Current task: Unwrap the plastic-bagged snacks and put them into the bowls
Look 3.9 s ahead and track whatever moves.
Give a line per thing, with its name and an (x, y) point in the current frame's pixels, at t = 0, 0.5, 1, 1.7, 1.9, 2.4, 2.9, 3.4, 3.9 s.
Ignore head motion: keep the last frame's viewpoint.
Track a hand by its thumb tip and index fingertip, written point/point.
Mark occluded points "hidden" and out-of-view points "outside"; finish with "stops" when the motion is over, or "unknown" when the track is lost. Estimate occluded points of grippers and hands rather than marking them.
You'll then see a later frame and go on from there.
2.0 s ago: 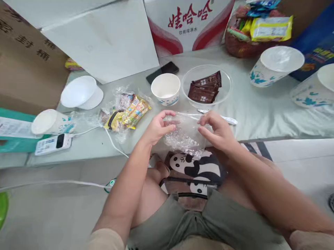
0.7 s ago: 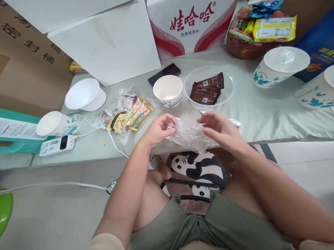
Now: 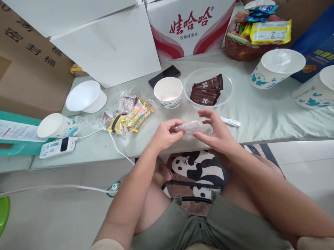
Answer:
clear plastic wrap: (191, 127) (171, 91) hidden hidden hidden (168, 97) stops
bunch of yellow snack bars: (138, 115) (138, 115) (138, 115) (124, 108) (169, 129) (186, 131) (187, 129) (187, 131) (189, 132)
clear plastic wrap: (140, 110) (140, 110) (140, 110) (121, 115) (177, 136) (191, 139) (191, 139) (188, 128) (189, 131)
left hand: (186, 133)/(186, 128) (165, 122)/(165, 123) (160, 124)/(160, 128) (169, 140)/(164, 142) (163, 145)/(169, 136) (183, 129)/(187, 117) (174, 126)/(184, 120) (180, 132)/(186, 127) (189, 134)/(185, 128)
right hand: (193, 133)/(194, 121) (170, 93)/(169, 90) (145, 82)/(151, 84) (134, 112)/(132, 107) (165, 139)/(167, 131) (184, 137)/(186, 127) (210, 144)/(192, 132) (182, 143)/(184, 143) (205, 124)/(204, 124)

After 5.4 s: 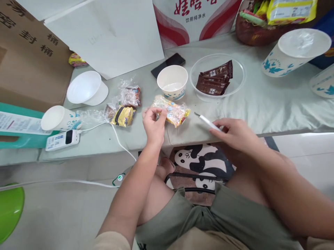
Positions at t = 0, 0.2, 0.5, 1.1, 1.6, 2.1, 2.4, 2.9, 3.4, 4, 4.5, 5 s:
bunch of yellow snack bars: (172, 111) (182, 118) (186, 121) (183, 121) (182, 121) (182, 120) (177, 120) (177, 122) (184, 118) (194, 112) (192, 119) (268, 56)
clear plastic wrap: (172, 111) (182, 118) (186, 121) (193, 121) (186, 124) (181, 128) (168, 130) (167, 131) (167, 127) (176, 142) (161, 148) (149, 138)
white utility knife: (210, 124) (219, 116) (231, 113) stops
left hand: (166, 110)/(163, 109) (171, 112)/(161, 103) (175, 121)/(172, 113) (158, 113)/(158, 108) (167, 129)/(168, 132) (161, 122)/(161, 116) (157, 105)/(157, 110) (157, 104)/(159, 113) (164, 101)/(163, 111) (166, 102)/(164, 119) (150, 101)/(153, 119) (131, 99)/(137, 118)
right hand: (209, 129)/(211, 133) (224, 117)/(222, 114) (201, 125)/(193, 112) (222, 116)/(216, 111) (204, 130)/(200, 131) (179, 131)/(172, 128) (179, 130)/(172, 116) (183, 130)/(174, 111) (183, 128)/(180, 111) (190, 113)/(183, 111) (188, 117)/(188, 112) (239, 65)/(254, 50)

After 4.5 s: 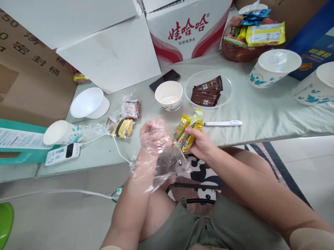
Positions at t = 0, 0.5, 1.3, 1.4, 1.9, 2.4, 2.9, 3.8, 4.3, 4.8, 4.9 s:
bunch of yellow snack bars: (188, 130) (246, 78) (208, 92) stops
clear plastic wrap: (161, 158) (148, 149) (151, 156) (152, 154) (178, 135) (182, 130) (183, 121) (175, 138) (177, 135) (183, 132) (182, 130)
left hand: (149, 115)/(152, 131) (132, 113)/(137, 131) (145, 116)/(146, 138) (141, 115)/(139, 135) (159, 121)/(155, 121) (159, 123)/(153, 121) (151, 125)/(146, 125) (156, 137)/(150, 126) (139, 117)/(155, 113) (175, 130)/(174, 127) (173, 128)/(170, 125)
right hand: (184, 128)/(185, 123) (223, 85)/(234, 73) (177, 146)/(175, 138) (183, 134)/(184, 135) (214, 114)/(211, 102) (209, 118)/(204, 116) (222, 116)/(223, 121) (195, 129)/(189, 117) (179, 134)/(184, 134) (191, 125)/(196, 121) (194, 125)/(200, 113)

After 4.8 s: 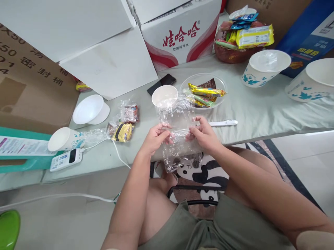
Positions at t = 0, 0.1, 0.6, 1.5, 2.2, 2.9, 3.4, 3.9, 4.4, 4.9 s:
clear plastic wrap: (179, 133) (178, 131) (183, 130) (183, 129) (185, 140) (174, 120) hidden hidden hidden (165, 103)
bunch of red-brown snack packets: (130, 113) (130, 113) (130, 113) (130, 113) (130, 113) (130, 113) (130, 113) (130, 113) (125, 102) (176, 137)
clear plastic wrap: (129, 109) (129, 109) (129, 109) (129, 109) (129, 109) (129, 109) (129, 109) (129, 109) (125, 102) (176, 137)
left hand: (172, 132)/(170, 129) (169, 130)/(167, 127) (177, 141)/(174, 124) (173, 127)/(170, 125) (176, 139)/(174, 132) (161, 129)/(160, 122) (147, 123)/(147, 124) (134, 122)/(137, 129) (122, 122)/(127, 132) (175, 150)/(175, 124)
right hand: (186, 126)/(192, 122) (189, 126)/(195, 114) (194, 134)/(190, 129) (190, 131)/(193, 130) (189, 136)/(190, 128) (175, 121)/(175, 118) unknown

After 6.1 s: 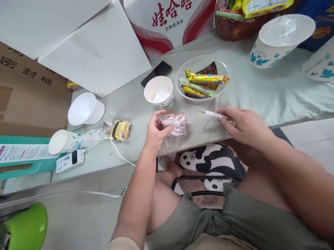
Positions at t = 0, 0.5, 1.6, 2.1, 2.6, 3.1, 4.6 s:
white utility knife: (216, 115) (195, 119) (206, 111) (226, 117) stops
bunch of red-brown snack packets: (174, 125) (180, 116) (177, 120) (189, 125) (182, 122) (182, 122) (174, 125)
clear plastic wrap: (174, 125) (179, 116) (177, 119) (190, 123) (189, 120) (185, 121) (166, 140)
left hand: (175, 126)/(165, 113) (184, 124)/(175, 107) (168, 124)/(170, 117) (184, 130)/(183, 117) (155, 120)/(154, 121) (163, 121)/(160, 116) (160, 130)/(158, 130)
right hand: (218, 120)/(214, 118) (194, 121)/(189, 122) (203, 124)/(201, 117) (206, 123)/(198, 114) (224, 115)/(219, 98) (204, 115)/(201, 106) (178, 133)/(168, 121)

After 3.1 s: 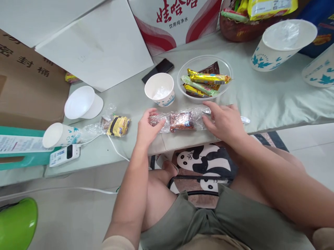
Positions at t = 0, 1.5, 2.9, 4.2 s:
bunch of red-brown snack packets: (181, 121) (173, 124) (179, 116) (199, 68)
clear plastic wrap: (184, 120) (165, 138) (166, 139) (169, 135)
left hand: (162, 120)/(159, 114) (159, 128)/(157, 128) (146, 135)/(145, 118) (144, 127)/(140, 119)
right hand: (204, 115)/(201, 106) (177, 131)/(168, 119) (179, 118)/(181, 111) (207, 56)/(210, 65)

